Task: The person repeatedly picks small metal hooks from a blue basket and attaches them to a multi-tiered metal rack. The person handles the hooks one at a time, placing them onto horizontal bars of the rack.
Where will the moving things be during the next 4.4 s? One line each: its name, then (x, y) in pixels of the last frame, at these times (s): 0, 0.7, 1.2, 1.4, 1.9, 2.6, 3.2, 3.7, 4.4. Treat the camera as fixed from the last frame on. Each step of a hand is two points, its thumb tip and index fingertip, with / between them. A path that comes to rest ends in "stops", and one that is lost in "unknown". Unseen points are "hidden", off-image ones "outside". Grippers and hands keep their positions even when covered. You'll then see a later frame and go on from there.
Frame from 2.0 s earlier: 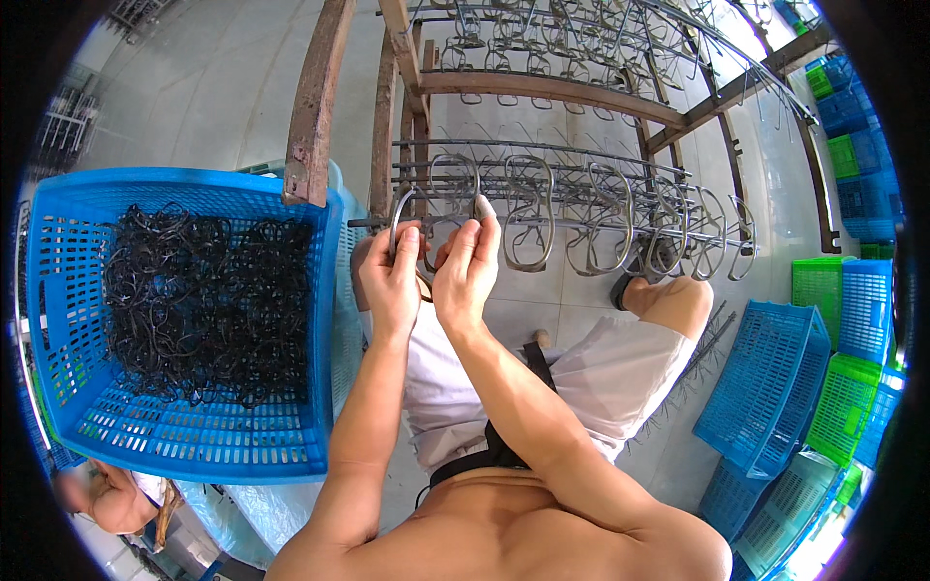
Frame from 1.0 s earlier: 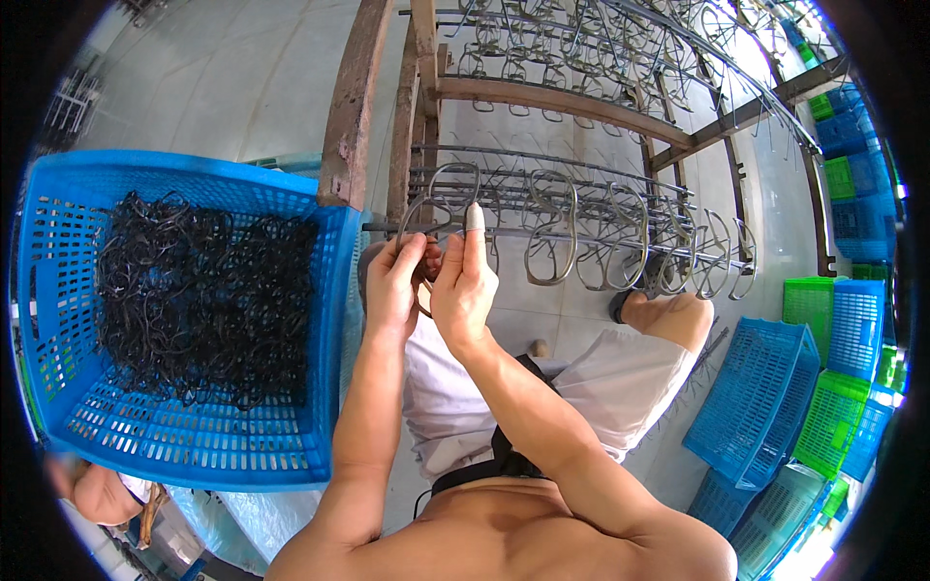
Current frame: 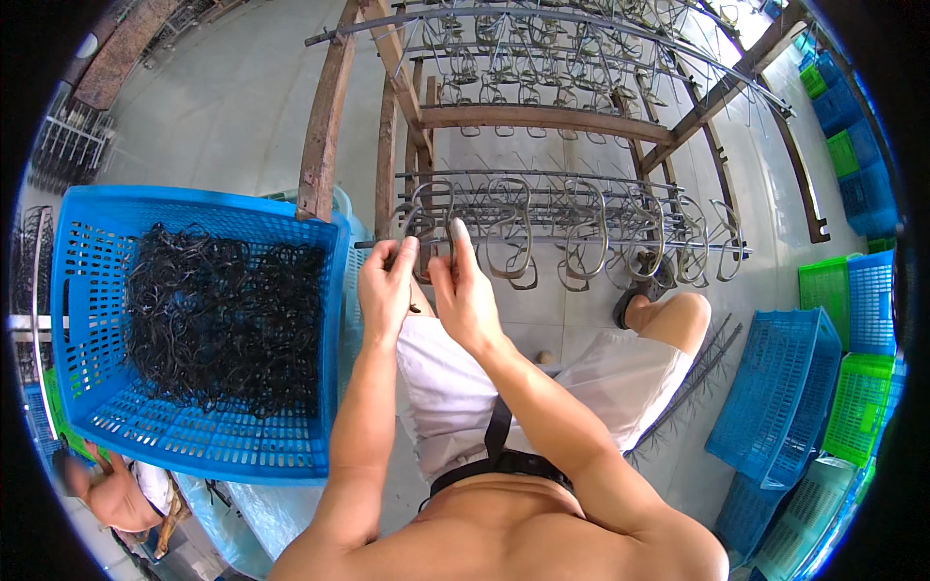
metal rod with wire prongs: (552, 240) (552, 243) (549, 158) (538, 145) (566, 140) (557, 126) stops
metal rod with wire prongs: (567, 17) (567, 17) (567, 17) (567, 17) (567, 17) (627, 45) (642, 240) (557, 242) (556, 237)
dark eyeglass frame: (432, 229) (395, 254) (406, 130) (403, 127) (395, 120) hidden hidden hidden hidden
dark eyeglass frame: (403, 254) (393, 277) (402, 160) (399, 162) (385, 172) (368, 81) (410, 255) (417, 287) (426, 325)
left hand: (405, 242)/(406, 251) (371, 244)/(381, 241) (392, 140)/(392, 130) (380, 157)/(378, 145) (361, 145)/(379, 138) (348, 40)/(362, 32) (420, 250)/(412, 205) (420, 270)/(415, 257) (452, 319)/(404, 289)
right hand: (436, 266)/(457, 226) (685, 258)/(694, 244) (680, 196)/(695, 194) (672, 164)/(683, 159) (698, 152)/(706, 134) (791, 114)/(776, 105) (803, 293)/(793, 282) (713, 237)/(704, 237) (716, 285)/(708, 281)

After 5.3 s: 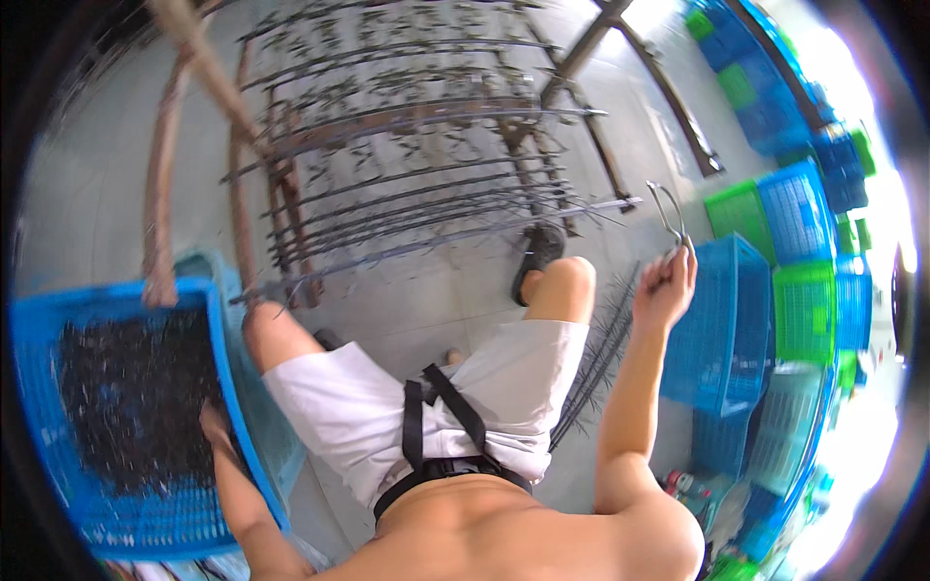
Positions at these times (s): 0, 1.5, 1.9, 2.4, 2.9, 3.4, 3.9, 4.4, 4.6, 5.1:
dark eyeglass frame: (670, 232) (584, 205) (590, 203) (598, 202) stops
dark eyeglass frame: hidden hidden hidden (310, 412) (431, 337) (563, 209) (551, 210) (541, 210) (527, 208) (530, 207)
dark eyeglass frame: hidden hidden hidden (281, 383) (445, 405) (444, 345) (440, 335) (430, 331) (433, 330) (443, 341)
left hand: (212, 401)/(210, 394) (180, 377)/(177, 369) (155, 380)/(154, 373) (285, 411)/(275, 397) (435, 398)/(429, 395) (440, 382)/(424, 354) (413, 357)/(410, 358) (402, 351)/(404, 350) (407, 349)/(409, 347) (418, 357)/(420, 353)
right hand: (684, 251)/(680, 247) (603, 211)/(598, 199) (609, 205)/(603, 195) (545, 255)/(560, 236) (457, 354)/(465, 317) (584, 223)/(575, 215) (571, 214)/(562, 210) (554, 211)/(558, 198) (546, 211)/(548, 198) (547, 208)/(548, 197)

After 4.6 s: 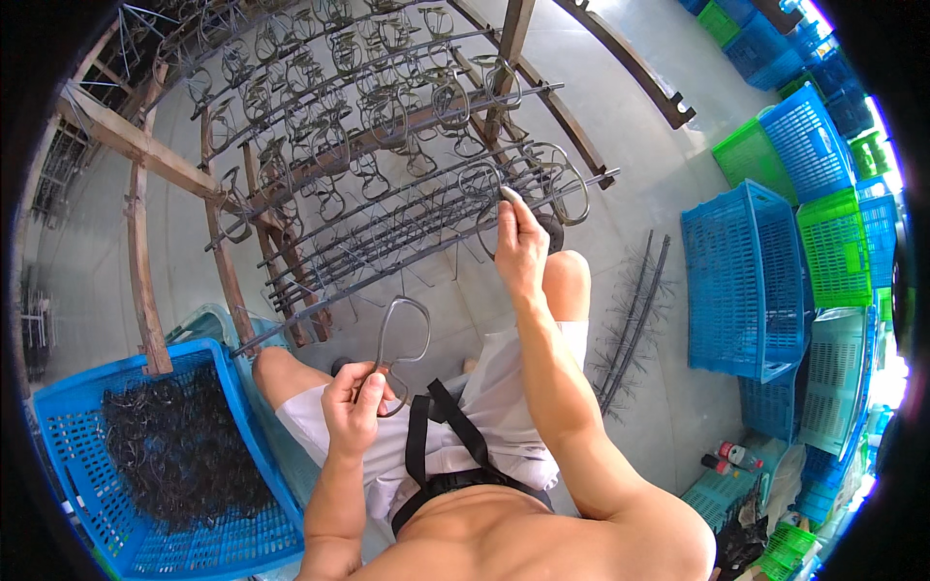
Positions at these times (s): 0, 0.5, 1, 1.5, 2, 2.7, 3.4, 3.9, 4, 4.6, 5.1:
dark eyeglass frame: (397, 354) (406, 362) (386, 408) (510, 221) (464, 226) (432, 232) (443, 226) (439, 234) stops
dark eyeglass frame: hidden hidden hidden hidden hidden (198, 422) (341, 358) (377, 387) (375, 402) (384, 258) (362, 267)
dark eyeglass frame: hidden hidden hidden hidden hidden hidden (310, 381) (340, 419) (309, 428) (314, 374) (319, 373)
dark eyeglass frame: hidden hidden hidden hidden hidden hidden (293, 404) (327, 407) (325, 421) (282, 406) (289, 407)
left hand: (377, 375)/(383, 371) (388, 382)/(392, 376) (386, 411)/(386, 405) (238, 396)/(212, 398) (233, 397)/(222, 393) (196, 429)/(188, 416) (296, 378)/(287, 357) (336, 395)/(335, 369) (322, 393)/(321, 371) (320, 396)/(307, 371) (310, 394)/(296, 372)
right hand: (506, 205)/(508, 190) (508, 202)/(509, 189) (417, 397)/(402, 376) (514, 225)/(511, 217) (489, 228)/(483, 215) (448, 230)/(449, 215) (456, 222)/(457, 207) (382, 376)/(371, 355) (382, 381)/(373, 372) (406, 255)/(399, 243) (372, 264)/(380, 245)

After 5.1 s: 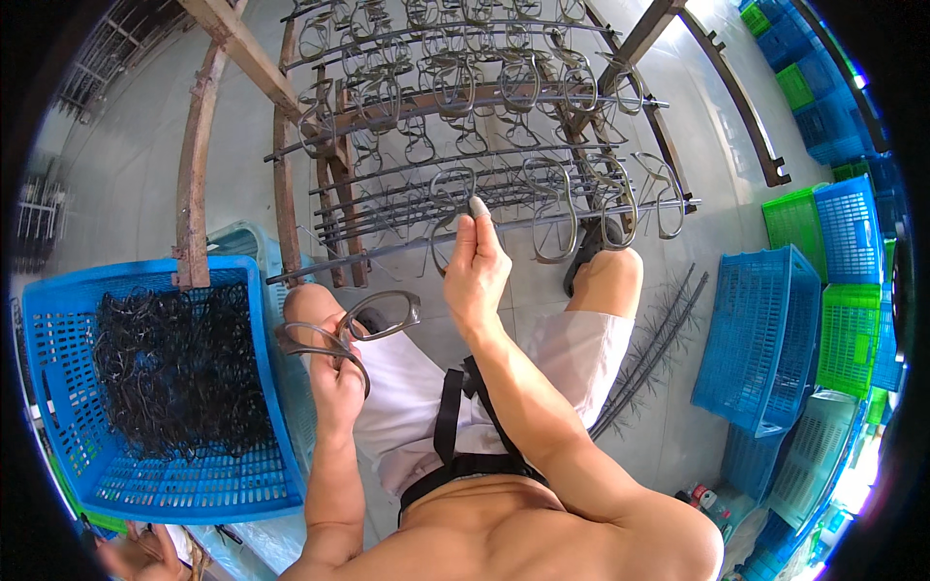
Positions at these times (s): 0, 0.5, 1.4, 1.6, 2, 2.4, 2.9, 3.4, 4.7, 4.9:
dark eyeglass frame: (453, 221) (472, 223) stops
dark eyeglass frame: (371, 322) (380, 317) (417, 228) (412, 229) (409, 230) (391, 236) (400, 234) (397, 241) stops
dark eyeglass frame: (327, 353) (355, 341) (357, 363) (362, 346) (376, 339) (349, 332) (363, 316) (383, 354) (370, 236) (367, 238)
left hand: (353, 344)/(344, 316) (359, 343)/(351, 310) (354, 378)/(355, 339) (346, 366)/(352, 332) (340, 359)/(352, 339) (329, 352)/(330, 345) (334, 336)/(339, 328) (319, 332)/(318, 320) (307, 266)/(320, 260) (307, 269)/(320, 263)
right hand: (467, 221)/(476, 204) (473, 274)/(496, 234) (432, 235)/(439, 213) (430, 235)/(432, 215) (425, 234)/(424, 220) (399, 239)/(412, 214) (409, 232)/(423, 209) (371, 346)/(364, 329) (350, 255)/(361, 234) (344, 255)/(355, 231)

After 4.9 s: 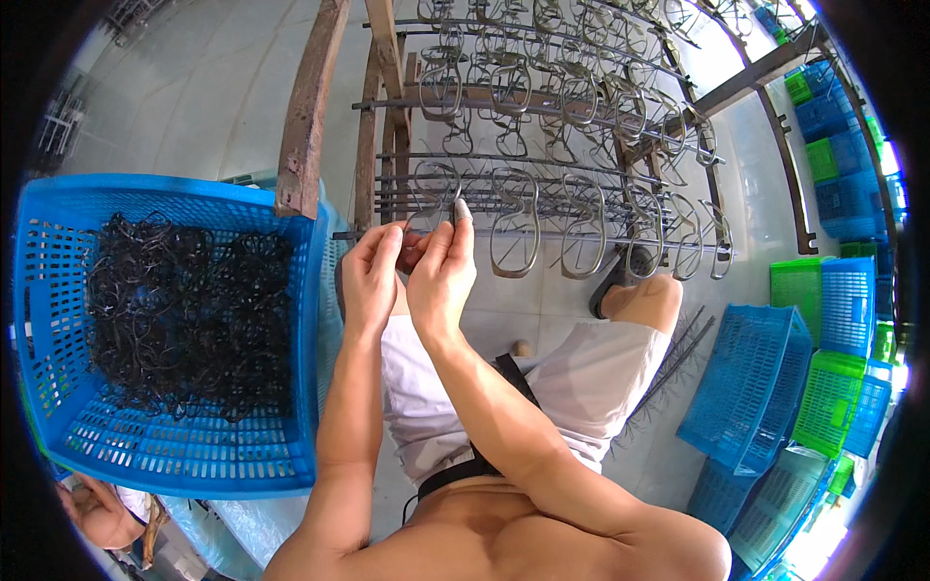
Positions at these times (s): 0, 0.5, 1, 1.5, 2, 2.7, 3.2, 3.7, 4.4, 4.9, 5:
dark eyeglass frame: (583, 227) (583, 227) (583, 227) (583, 227) (583, 227) (561, 238) (551, 244) (547, 253) stops
dark eyeglass frame: (513, 224) (513, 224) (513, 224) (513, 224) (513, 224) (494, 268) (493, 244) (495, 253) stops
dark eyeglass frame: (436, 215) (421, 215) (421, 215) (467, 230) (449, 258) (433, 265) (430, 246) (439, 254) stops
dark eyeglass frame: hidden hidden hidden hidden hidden hidden hidden (157, 329) (416, 344) (466, 351) (481, 340)
dark eyeglass frame: hidden hidden hidden hidden hidden hidden hidden hidden (366, 301) (363, 327) (357, 306)
dark eyeglass frame: hidden hidden hidden hidden hidden hidden hidden hidden (384, 368) (427, 366) (414, 358)
left hand: (396, 231)/(407, 228) (393, 228)/(399, 232) (398, 226)/(404, 233) (424, 231)/(432, 237) (222, 262)/(194, 262) (180, 249)/(169, 240) (161, 291)/(163, 280) (141, 340)/(146, 335) (370, 382)/(373, 348) (355, 366)/(383, 346) (341, 376)/(351, 360)
right hand: (440, 226)/(451, 204) (424, 228)/(436, 203) (431, 228)/(441, 202) (459, 227)/(460, 217) (458, 322)/(471, 311) (505, 272)/(520, 276) (499, 254)/(498, 241) (468, 331)/(473, 312) (469, 354)/(479, 292) (527, 357)/(513, 348) (538, 338)/(520, 331)

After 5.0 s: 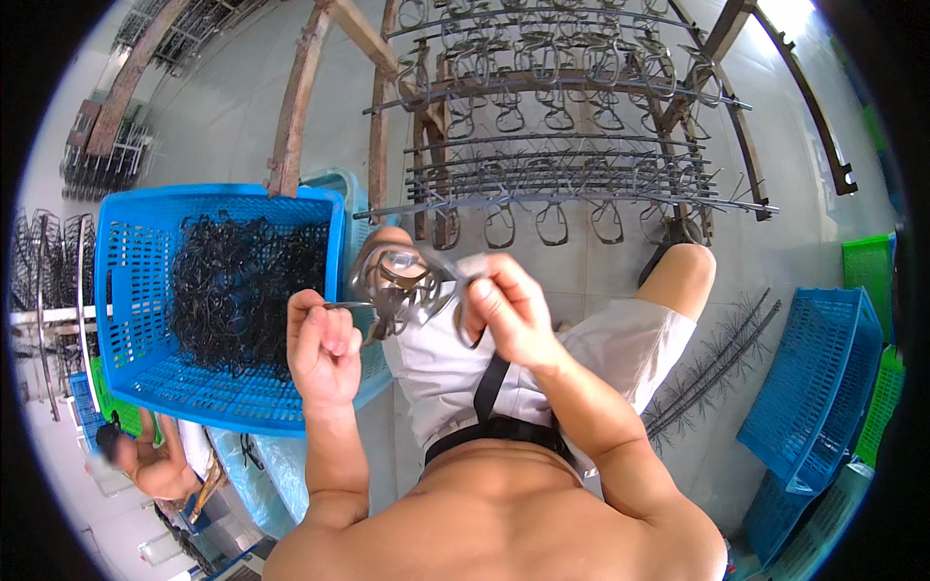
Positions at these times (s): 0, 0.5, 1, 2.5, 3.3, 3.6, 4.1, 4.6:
dark eyeglass frame: (436, 290) (381, 322) (771, 220) (741, 197) (748, 192) stops
dark eyeglass frame: (395, 283) (508, 281) stops
dark eyeglass frame: (371, 301) (388, 333) (342, 294) (293, 279) (657, 242) (716, 206) (701, 185) (697, 185)
bunch of dark eyeglass frames: hidden hidden hidden hidden hidden hidden (267, 259) (350, 295)
left hand: (309, 308)/(317, 297) (356, 314)/(363, 297) (261, 297)/(264, 293) (279, 278)/(287, 274) (326, 243)/(316, 238) (334, 249)/(326, 239) (254, 255)/(259, 251) (330, 302)/(338, 291)
right hand: (476, 285)/(461, 279) (429, 307)/(419, 315) (782, 234)/(777, 228) (761, 204)/(752, 196) (652, 254)/(652, 237) (732, 218)/(735, 206) (716, 196)/(715, 182) (714, 190)/(716, 181)

